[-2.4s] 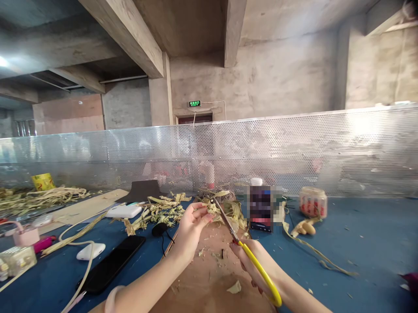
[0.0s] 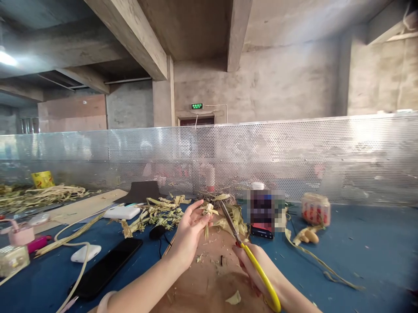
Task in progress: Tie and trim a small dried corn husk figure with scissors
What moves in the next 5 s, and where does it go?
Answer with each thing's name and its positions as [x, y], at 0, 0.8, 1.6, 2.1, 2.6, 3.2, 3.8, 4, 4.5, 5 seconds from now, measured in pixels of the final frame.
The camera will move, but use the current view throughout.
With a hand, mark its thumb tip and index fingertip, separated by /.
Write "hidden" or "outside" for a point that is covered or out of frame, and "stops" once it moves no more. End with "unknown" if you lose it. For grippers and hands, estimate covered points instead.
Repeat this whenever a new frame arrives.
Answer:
left hand: [209, 215]/[204, 201] [214, 221]/[207, 212] [215, 223]/[209, 213] [212, 220]/[210, 212] [210, 217]/[208, 208] [212, 219]/[210, 210] [213, 220]/[210, 211] [212, 219]/[210, 209] [210, 217]/[208, 206] [206, 216]/[204, 208]

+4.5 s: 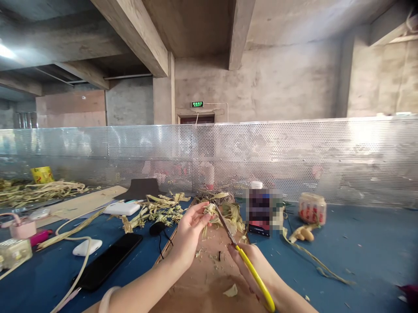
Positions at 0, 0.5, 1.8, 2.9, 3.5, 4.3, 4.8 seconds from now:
yellow-handled scissors: [238, 249] [239, 248] [232, 255] [243, 242] [240, 244] stops
right hand: [228, 245]/[241, 263] [229, 247]/[240, 264] [231, 260]/[240, 263] [231, 239]/[241, 256] [230, 241]/[242, 258] stops

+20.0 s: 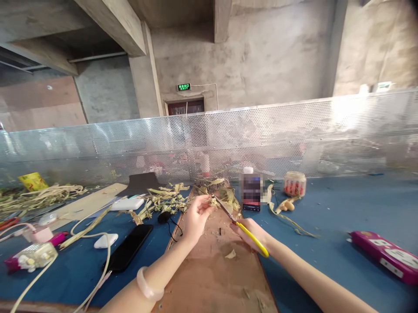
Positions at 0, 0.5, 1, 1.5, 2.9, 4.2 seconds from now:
left hand: [216, 207]/[211, 199] [213, 205]/[206, 199] [216, 208]/[209, 201] [216, 208]/[209, 201] [208, 203]/[204, 195] [165, 210]/[161, 215]
right hand: [231, 227]/[243, 235] [229, 227]/[238, 232] [230, 227]/[239, 233] [230, 226]/[240, 234] [239, 224]/[245, 225] [242, 230]/[245, 227]

